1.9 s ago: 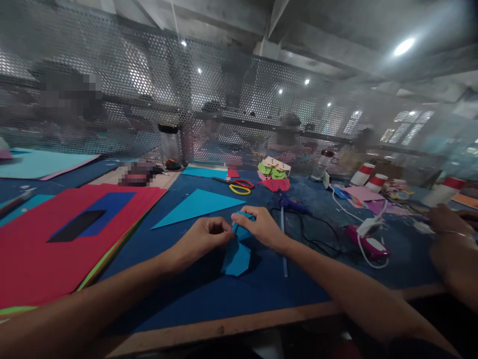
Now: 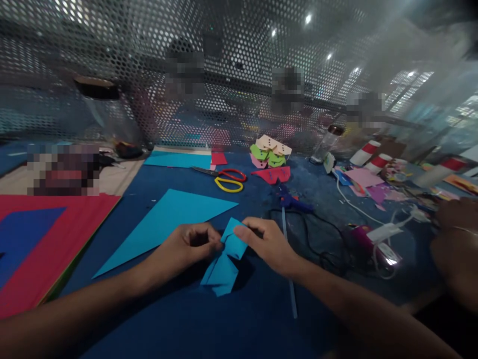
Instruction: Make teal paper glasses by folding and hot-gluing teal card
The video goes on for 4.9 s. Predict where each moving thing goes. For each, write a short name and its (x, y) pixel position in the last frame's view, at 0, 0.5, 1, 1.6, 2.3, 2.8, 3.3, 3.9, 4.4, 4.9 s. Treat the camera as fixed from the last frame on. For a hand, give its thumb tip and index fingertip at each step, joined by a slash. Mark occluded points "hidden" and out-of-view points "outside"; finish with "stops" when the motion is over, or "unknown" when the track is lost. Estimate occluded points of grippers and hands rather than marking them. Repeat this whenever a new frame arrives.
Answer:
folded teal paper glasses: (226, 256) (227, 258) (234, 249) (232, 239) (231, 229) (231, 233) (230, 222) (231, 223) (231, 218) (223, 223)
left hand: (229, 243)/(217, 251) (229, 247)/(220, 252) (230, 251)/(221, 252) (227, 246)/(222, 249) (203, 204)/(218, 208) (209, 217)/(215, 207) (211, 215)/(208, 216) (205, 209)/(207, 215) (192, 198)/(200, 195) (199, 200)/(198, 211)
right hand: (235, 226)/(253, 241) (236, 223)/(251, 240) (236, 222)/(251, 235) (230, 240)/(226, 235) (239, 221)/(237, 222) (239, 223)/(233, 224) (258, 200)/(248, 203) (251, 207)/(251, 213) (255, 205)/(253, 212) (250, 220)/(247, 222)

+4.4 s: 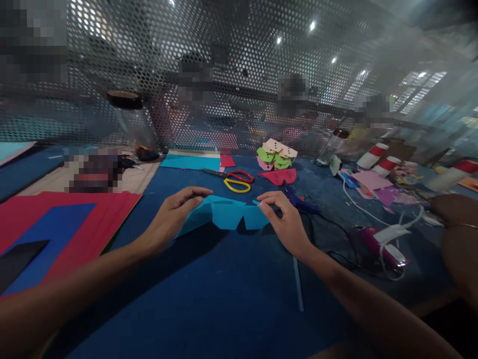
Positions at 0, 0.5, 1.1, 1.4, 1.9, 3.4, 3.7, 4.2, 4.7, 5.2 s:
folded teal paper glasses: (240, 214) (234, 218) (202, 262) (184, 270) (193, 291) (194, 302) (198, 305) stops
left hand: (205, 196)/(212, 193) (212, 197)/(211, 207) (221, 212)/(214, 217) (228, 225)/(221, 231) (237, 236)/(228, 242) (236, 238)/(230, 245) stops
right hand: (262, 203)/(261, 210) (258, 216)/(255, 218) (283, 204)/(271, 192) (251, 212)/(247, 211) (241, 228)/(240, 228) (238, 238)/(235, 239) stops

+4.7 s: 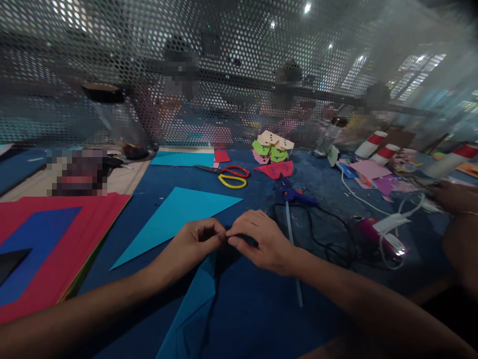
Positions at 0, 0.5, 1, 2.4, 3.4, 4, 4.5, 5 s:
folded teal paper glasses: (192, 309) (191, 309) (191, 309) (197, 310) (194, 313) (198, 309) (206, 306) (212, 293)
left hand: (229, 237)/(225, 243) (230, 240)/(227, 246) (228, 238)/(225, 244) (232, 236)/(228, 244) (232, 241)/(226, 249) (233, 237)/(227, 245) (235, 241)/(226, 247) (229, 223)/(219, 230)
right hand: (231, 241)/(229, 240) (232, 238)/(232, 238) (231, 240)/(230, 240) (231, 236)/(230, 235) (231, 234)/(233, 236) (232, 228)/(233, 234) (233, 225)/(237, 234) (244, 214)/(239, 212)

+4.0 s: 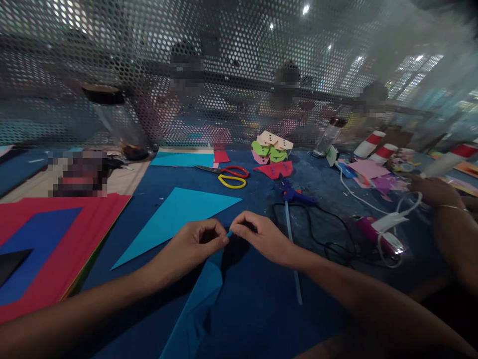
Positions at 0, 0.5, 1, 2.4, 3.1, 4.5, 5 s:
folded teal paper glasses: (198, 307) (206, 304) (212, 292) (217, 216) (223, 206) (222, 208) (221, 210)
left hand: (233, 236)/(226, 244) (234, 241)/(226, 246) (229, 223)/(219, 229) (199, 190)/(192, 187) (222, 233)/(225, 236) (228, 231)/(228, 235) (228, 234)/(229, 239)
right hand: (232, 227)/(233, 233) (233, 225)/(237, 233) (244, 213)/(238, 211) (243, 223)/(240, 225) (234, 228)/(232, 224) (232, 232)/(234, 232) (231, 231)/(233, 236)

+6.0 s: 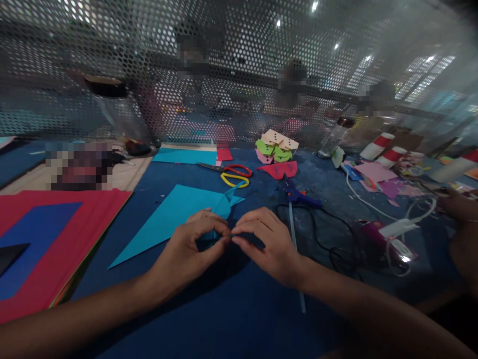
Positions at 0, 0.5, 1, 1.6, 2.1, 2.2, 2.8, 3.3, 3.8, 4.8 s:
folded teal paper glasses: (223, 209) (222, 209) (222, 210) (221, 209) (221, 209) (221, 209) (221, 209) (221, 209) (221, 209) (225, 222)
left hand: (228, 236)/(229, 241) (228, 237)/(231, 241) (226, 237)/(229, 239) (227, 239)/(229, 238) (226, 237)/(228, 235) (225, 235)/(229, 234) (224, 237)/(230, 239) (225, 238)/(231, 239) (213, 217)/(225, 218) (214, 217)/(222, 208)
right hand: (237, 240)/(234, 234) (237, 238)/(233, 233) (236, 238)/(234, 237) (235, 236)/(236, 239) (234, 234)/(238, 239) (236, 232)/(239, 239) (235, 240)/(235, 243) (233, 240)/(239, 244) (235, 236)/(238, 240) (229, 247)/(227, 234)

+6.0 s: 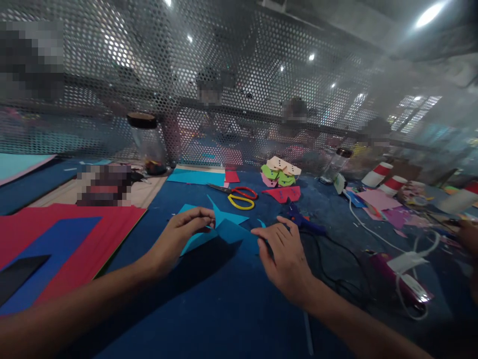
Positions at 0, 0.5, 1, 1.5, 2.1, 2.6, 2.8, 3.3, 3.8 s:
folded teal paper glasses: (235, 227) (235, 237) (236, 243) (232, 247) (226, 257) (222, 263) (221, 264) (222, 264) (225, 279)
left hand: (212, 216)/(216, 220) (218, 220)/(211, 233) (223, 228)/(223, 232) (220, 223)/(215, 233) (216, 223)/(212, 232) (211, 228)/(205, 236) (211, 228)/(203, 237) (213, 229)/(207, 238) (213, 230)/(208, 236)
right hand: (261, 240)/(249, 233) (263, 237)/(251, 234) (262, 241)/(249, 239) (258, 247)/(244, 245) (252, 257)/(239, 255) (248, 265)/(235, 261) (248, 266)/(234, 262) (248, 264)/(233, 261) (262, 237)/(250, 235)

